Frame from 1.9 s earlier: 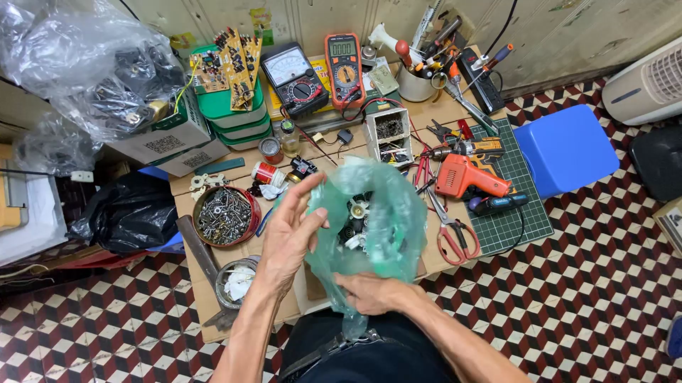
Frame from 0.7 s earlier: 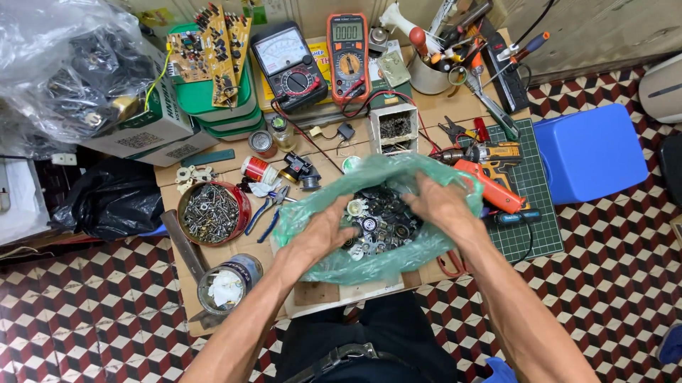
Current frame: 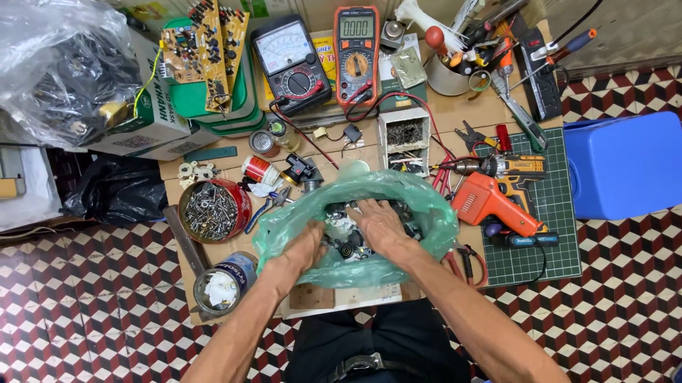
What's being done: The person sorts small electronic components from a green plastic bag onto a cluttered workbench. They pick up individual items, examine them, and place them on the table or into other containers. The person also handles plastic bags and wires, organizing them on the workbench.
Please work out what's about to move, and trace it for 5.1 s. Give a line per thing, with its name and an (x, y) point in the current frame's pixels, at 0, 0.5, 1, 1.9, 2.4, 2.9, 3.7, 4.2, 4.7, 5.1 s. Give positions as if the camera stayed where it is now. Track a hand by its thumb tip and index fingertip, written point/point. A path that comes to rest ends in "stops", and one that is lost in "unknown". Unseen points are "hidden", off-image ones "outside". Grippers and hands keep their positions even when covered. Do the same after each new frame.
green plastic bag of parts: (358, 229) (367, 241) (377, 247) (378, 247) (383, 237) (382, 240) (379, 241) (371, 251) (361, 256) (361, 256)
white and silver kettle thermostat: hidden hidden (418, 239) hidden hidden hidden hidden (415, 259) (407, 309) (410, 319)
black kettle thermostat with yellow wire: hidden hidden hidden hidden hidden hidden hidden (379, 254) (363, 287) (367, 289)
left hand: (323, 248)/(325, 228) (322, 269)/(324, 262) (346, 241)/(350, 222) (362, 227)/(366, 221) (380, 232)/(397, 199) (375, 229)/(385, 197) (370, 295)/(378, 275) (358, 279)/(347, 251) (341, 302)/(348, 274) (342, 296)/(347, 281)
right hand: (368, 228)/(349, 209) (396, 249)/(402, 219) (435, 227)/(416, 227) (427, 270)/(424, 261) (422, 245)/(433, 226) (413, 246)/(423, 235) (407, 246)/(420, 212) (392, 258)/(398, 250) (383, 298)/(390, 285) (388, 305)/(396, 289)

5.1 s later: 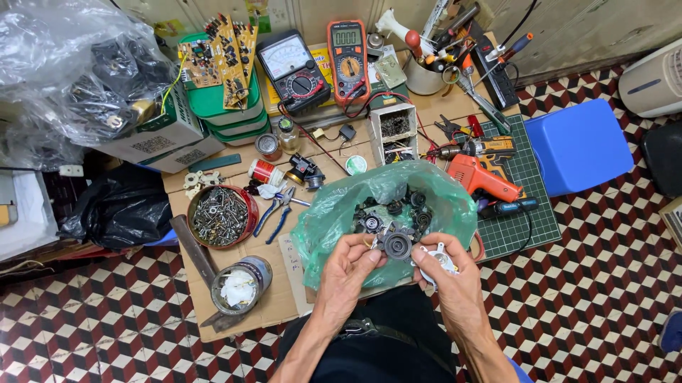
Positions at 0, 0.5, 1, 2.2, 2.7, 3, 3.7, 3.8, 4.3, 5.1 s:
white and silver kettle thermostat: (439, 263) (445, 261) (431, 264) (447, 256) (436, 260) (426, 266) stops
black kettle thermostat with yellow wire: (395, 245) (400, 248) (408, 245) (410, 253) (407, 244) (397, 243) (392, 246) (393, 246) (393, 241) (387, 238)
left hand: (375, 252)/(375, 243) (374, 253)/(375, 248) (378, 267)/(383, 254) (370, 245)/(384, 239) (371, 246)/(382, 247) (365, 241)/(372, 234) (363, 243)/(372, 237) (364, 243)/(372, 237) (356, 240)/(365, 238) (352, 236)/(359, 219)
right hand: (418, 253)/(420, 242) (422, 256)/(426, 240) (434, 240)/(414, 226) (422, 272)/(429, 233) (428, 246)/(418, 229) (419, 238)/(405, 240) (414, 247)/(404, 244) (414, 247)/(403, 245) (414, 244)/(404, 244) (416, 246)/(406, 239)

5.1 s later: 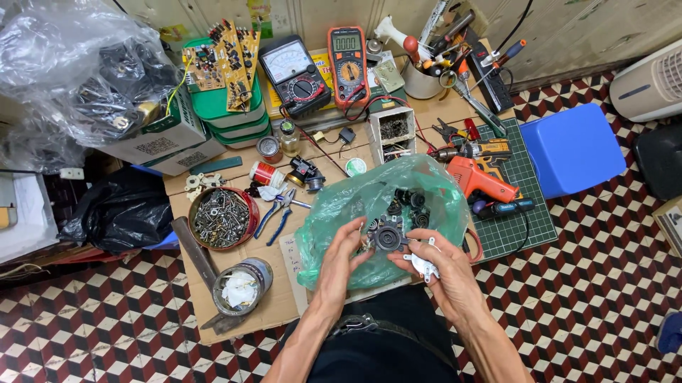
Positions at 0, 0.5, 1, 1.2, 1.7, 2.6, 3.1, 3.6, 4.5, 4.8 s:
green plastic bag of parts: (384, 221) (384, 221) (384, 221) (384, 221) (384, 221) (384, 221) (380, 237) (387, 237) (395, 229) (392, 233)
white and silver kettle thermostat: (423, 264) (421, 266) (418, 267) (418, 268) (417, 263) (426, 245) hidden hidden hidden (432, 251)
left hand: (353, 234)/(360, 218) (376, 244)/(369, 230) (376, 247)/(369, 233) (376, 248)/(368, 232) (380, 258)/(371, 231) (404, 269)/(382, 225) (352, 236)/(353, 215) (376, 287)/(374, 281) (396, 213)/(394, 180) (395, 220)/(397, 196)
right hand: (417, 243)/(407, 236) (412, 244)/(400, 238) (409, 245)/(397, 241) (408, 247)/(397, 240) (407, 246)/(399, 238) (414, 241)/(411, 224) (450, 263)/(445, 251) (424, 235)/(438, 231) (421, 236)/(429, 221) (425, 228)/(419, 233)

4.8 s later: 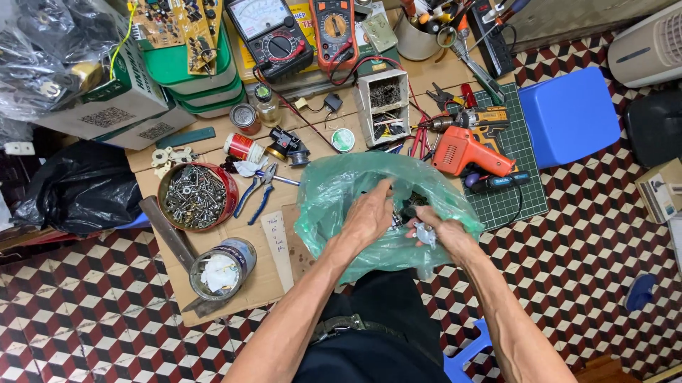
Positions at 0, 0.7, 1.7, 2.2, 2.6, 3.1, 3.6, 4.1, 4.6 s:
white and silver kettle thermostat: (425, 233) hidden hidden hidden hidden (403, 252) (397, 229) (336, 220) (361, 201)
left hand: (387, 201)/(391, 175) (376, 249)/(371, 238) (369, 248)/(359, 224) (369, 250)/(360, 219) (368, 250)/(359, 219) (387, 240)/(378, 211) (394, 256)/(386, 212) (339, 231)/(338, 212) (361, 210)/(348, 183)
right hand: (419, 209)/(412, 213) (421, 220)/(419, 215) (400, 232)/(403, 221) (405, 203)/(398, 191) (392, 214)/(396, 204) (396, 216)/(375, 233) (422, 202)/(385, 206) (406, 219)/(385, 222) (416, 191)/(423, 162)

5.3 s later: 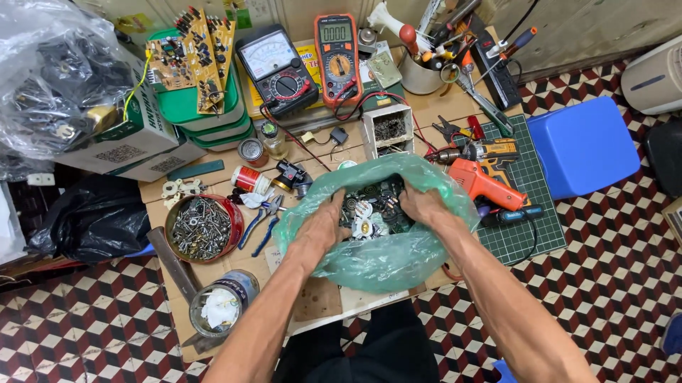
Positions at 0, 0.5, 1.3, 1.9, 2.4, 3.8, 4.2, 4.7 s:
green plastic bag of parts: (378, 223) (384, 228) (380, 224) (369, 226) (365, 237) (364, 231) (369, 238) (365, 237)
left hand: (348, 235)/(341, 187) (382, 228)/(373, 192) (344, 242)/(347, 194) (322, 224)/(333, 190) (309, 244)/(310, 230) (296, 272)/(268, 252) (303, 282)/(270, 257) (302, 283)/(270, 257)
right hand: (405, 193)/(403, 173) (405, 209)/(398, 187) (392, 206)/(385, 184) (385, 200)/(378, 187) (371, 234)/(372, 224) (346, 239)/(350, 221) (355, 242)/(352, 228) (346, 267)/(343, 246)

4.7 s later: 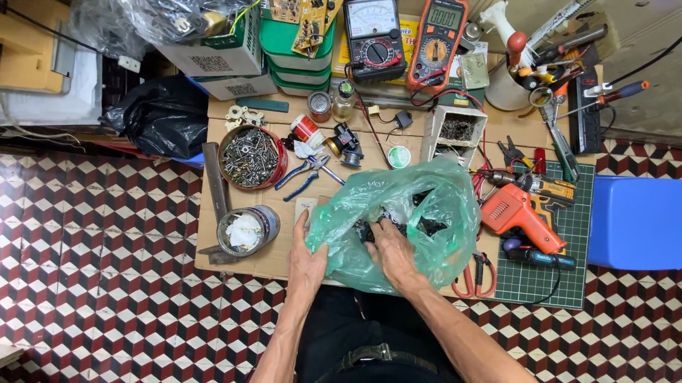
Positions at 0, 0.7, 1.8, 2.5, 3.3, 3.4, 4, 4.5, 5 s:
green plastic bag of parts: (394, 226) (401, 225) (410, 225) (410, 225) (410, 225) (410, 225) (410, 225) (402, 205) (409, 209)
black kettle thermostat with metal plate: hidden hidden (433, 297) (421, 277) (383, 286) (379, 281) (370, 279) (292, 254) (309, 206)
round black kettle connector: hidden hidden (405, 261) (368, 268) (373, 307) (367, 307) (361, 306) hidden hidden
left hand: (324, 244)/(303, 210) (326, 240)/(303, 209) (405, 288)/(394, 237) (356, 280)/(362, 249) (366, 282)/(381, 272) (360, 279)/(372, 280) (352, 282)/(369, 270) (287, 259)/(286, 250) (304, 204)/(300, 200)
right hand: (368, 246)/(372, 225) (356, 230)/(364, 217) (419, 264)/(398, 275) (433, 254)/(402, 250) (384, 304)/(390, 257) (389, 308)/(397, 252) (385, 295)/(392, 244) (387, 253)/(380, 231) (387, 262)/(378, 245)

